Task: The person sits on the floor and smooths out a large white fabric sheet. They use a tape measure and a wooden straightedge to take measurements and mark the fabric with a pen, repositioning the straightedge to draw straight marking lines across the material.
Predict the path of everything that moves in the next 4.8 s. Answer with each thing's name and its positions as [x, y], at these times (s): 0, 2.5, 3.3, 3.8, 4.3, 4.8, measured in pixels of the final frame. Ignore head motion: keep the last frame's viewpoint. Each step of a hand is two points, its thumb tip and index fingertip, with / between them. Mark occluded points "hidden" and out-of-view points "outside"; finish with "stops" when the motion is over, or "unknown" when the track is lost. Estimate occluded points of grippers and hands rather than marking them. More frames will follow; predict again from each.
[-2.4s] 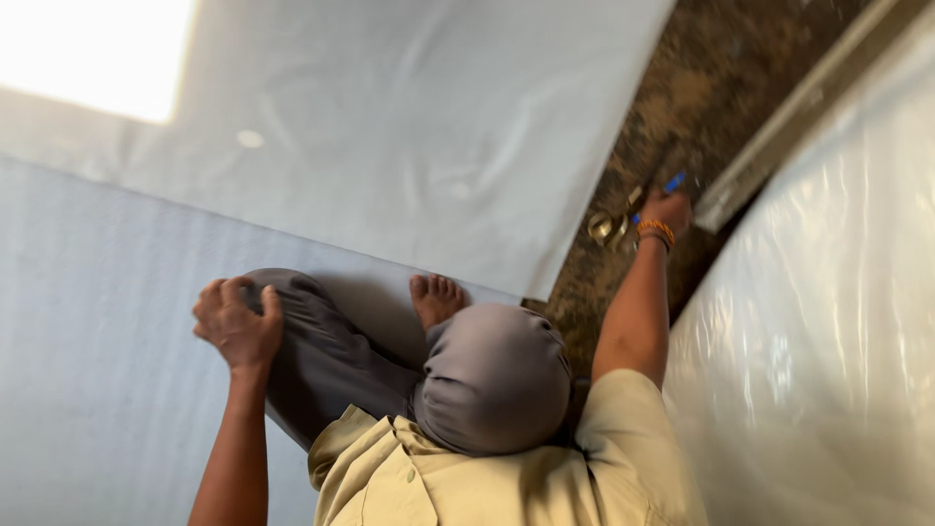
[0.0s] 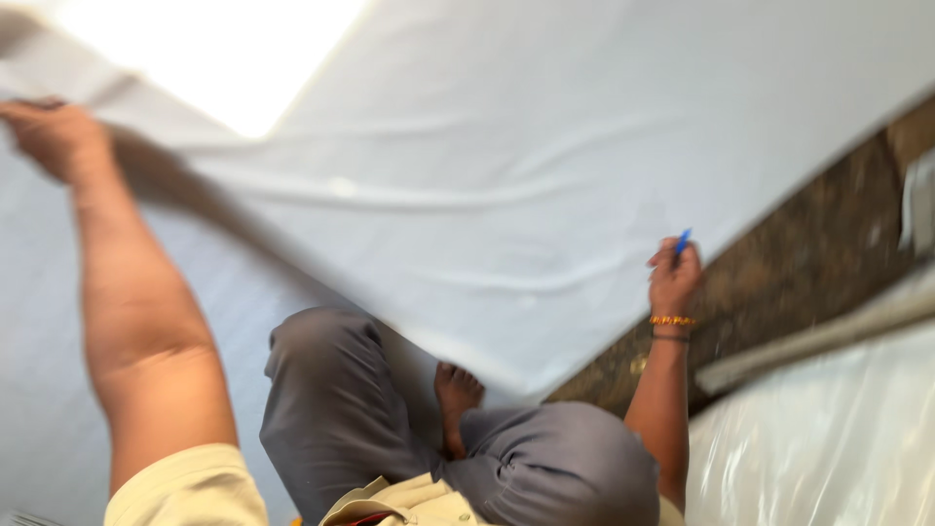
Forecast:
blue and white pen: [679, 248] hidden hidden hidden outside outside
large white fabric sheet: [526, 161] hidden outside outside outside outside
left hand: [43, 95]/outside [88, 59]/outside [47, 41]/outside [44, 33]/outside [63, 41]/outside [44, 38]/outside

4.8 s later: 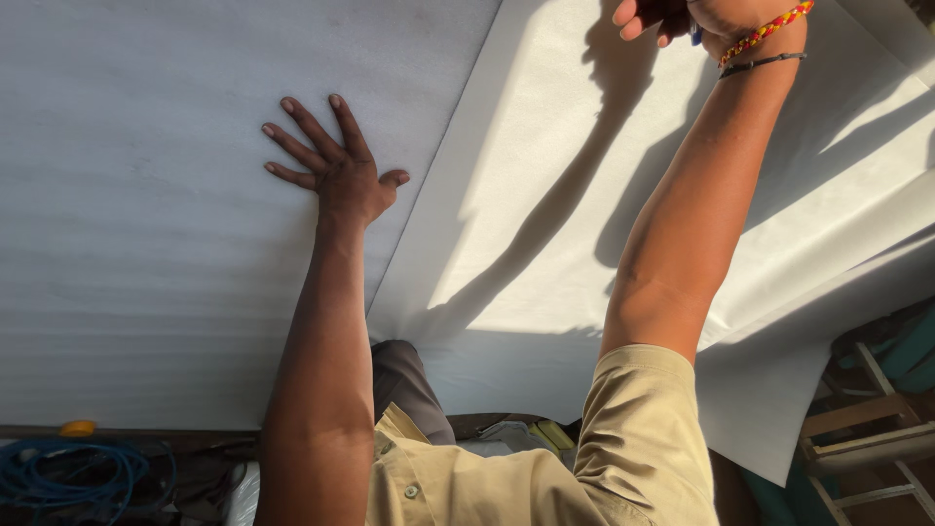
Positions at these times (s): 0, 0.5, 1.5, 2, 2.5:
blue and white pen: [677, 30] [668, 30] [435, 316] [440, 310] hidden
large white fabric sheet: [676, 187] [653, 170] [562, 296] [520, 329] [463, 354]
left hand: [406, 173]/[327, 97] [405, 172]/[326, 96] [377, 224]/[348, 177] unknown

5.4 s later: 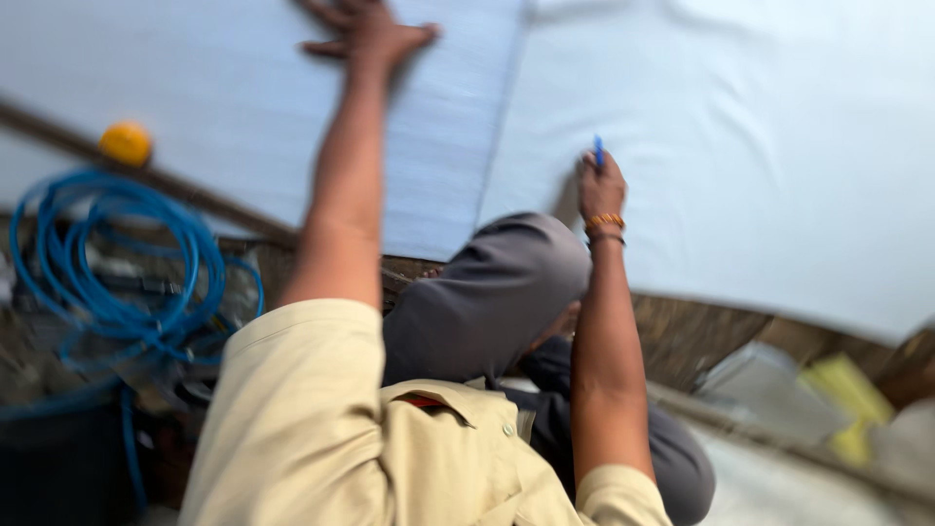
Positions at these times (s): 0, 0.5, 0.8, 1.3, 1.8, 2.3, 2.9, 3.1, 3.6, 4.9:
blue and white pen: [599, 158] [566, 131] [562, 126] [535, 125] [561, 126] [572, 233] [695, 219] [707, 222] [725, 225] [757, 253]
yellow tape measure: [126, 143] [139, 136] [145, 133] [158, 126] [435, 149] [578, 264] [459, 208] [450, 204] [446, 203] [427, 202]
left hand: [441, 34]/outside [446, 14]/outside unknown
right hand: [584, 151]/[585, 151] [538, 133]/[542, 152] [536, 126]/[542, 144] [514, 128]/[516, 156] [542, 137]/[541, 152] [553, 245]/[544, 241] [669, 214]/[679, 216] [682, 218]/[689, 221] [704, 219]/[711, 222] [752, 244]/[768, 239]

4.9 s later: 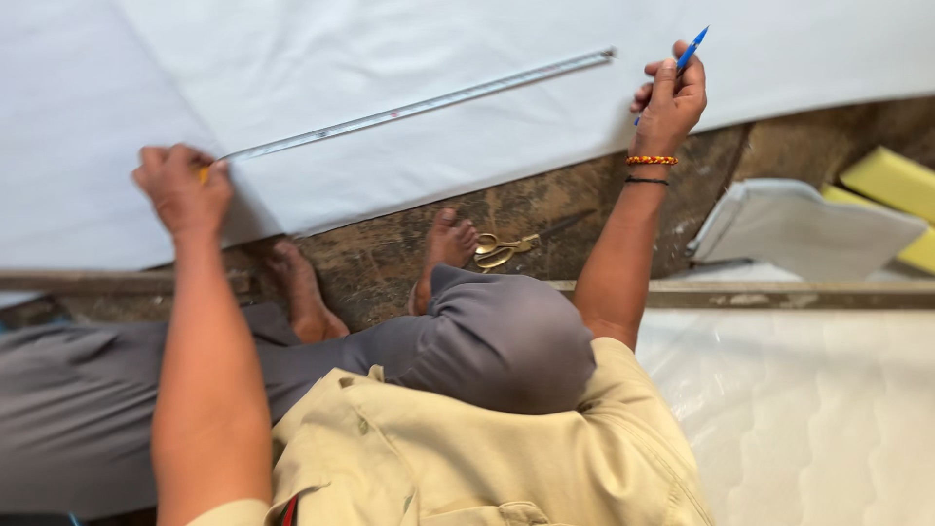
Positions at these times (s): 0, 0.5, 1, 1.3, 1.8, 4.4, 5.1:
blue and white pen: [679, 66] [693, 98] [641, 76] [638, 75] [679, 93] hidden outside
yellow tape measure: [203, 174] [182, 177] [178, 180] [179, 178] [176, 162] outside outside
left hand: [220, 171]/[209, 170] [201, 176]/[193, 178] [200, 177]/[192, 180] [201, 176]/[193, 180] [206, 162]/[192, 159] outside outside
right hand: [667, 54]/[690, 38] [675, 81]/[666, 64] [620, 61]/[618, 53] [618, 57]/[617, 50] [671, 62]/[675, 49] outside outside

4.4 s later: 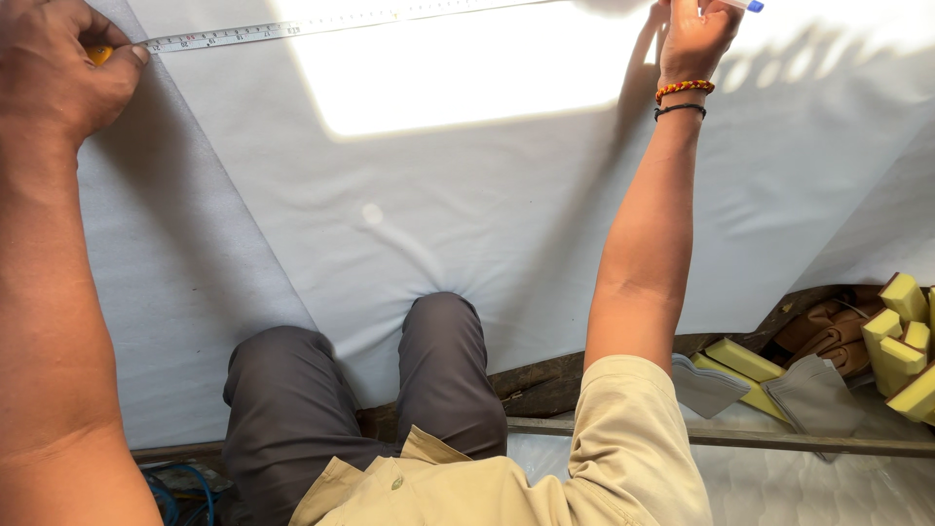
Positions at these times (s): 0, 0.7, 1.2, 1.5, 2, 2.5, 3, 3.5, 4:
blue and white pen: [735, 4] [592, 195] [473, 304] [569, 429] [611, 376] [514, 375] [558, 371] [620, 313] [561, 326]
yellow tape measure: [99, 54] [96, 52] [179, 326] [302, 391] [361, 511] [386, 315] [391, 298] [399, 270] [210, 292]
left hand: [129, 58]/[115, 60] [124, 49]/[113, 42] [175, 279]/[177, 281] [295, 348]/[302, 342] [337, 452]/[344, 449] [385, 279]/[382, 283] [390, 276]/[383, 276] [404, 257]/[402, 250] [202, 283]/[193, 271]
right hand: outside [584, 166]/[579, 145] [454, 293]/[453, 278] [560, 414]/[563, 402] [610, 370]/[596, 362] [509, 367]/[509, 379] [555, 352]/[553, 367] [604, 319]/[605, 301] [547, 329]/[556, 322]

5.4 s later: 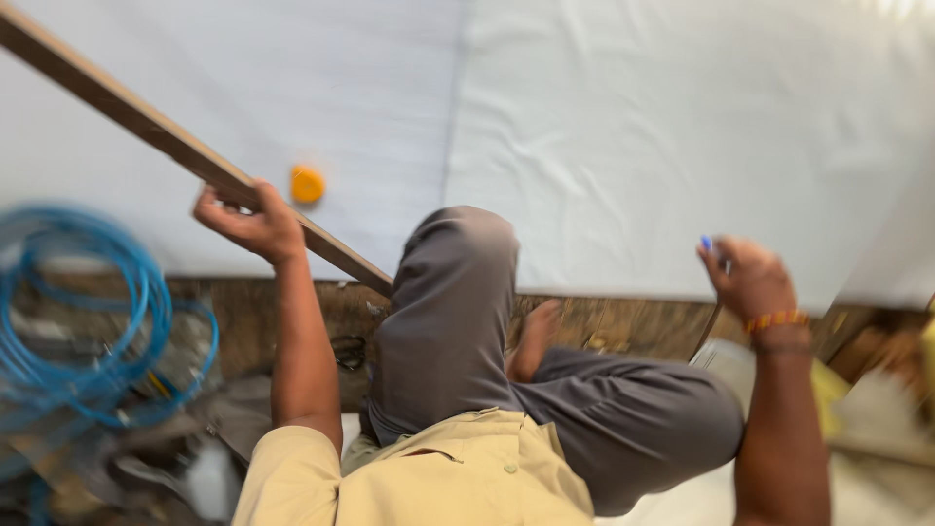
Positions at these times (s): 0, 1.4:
blue and white pen: [713, 250] [600, 277]
long wooden straightedge: [183, 146] [654, 145]
left hand: [255, 183]/[223, 181] [668, 143]/[660, 102]
right hand: [699, 248]/[712, 246] [592, 272]/[611, 269]

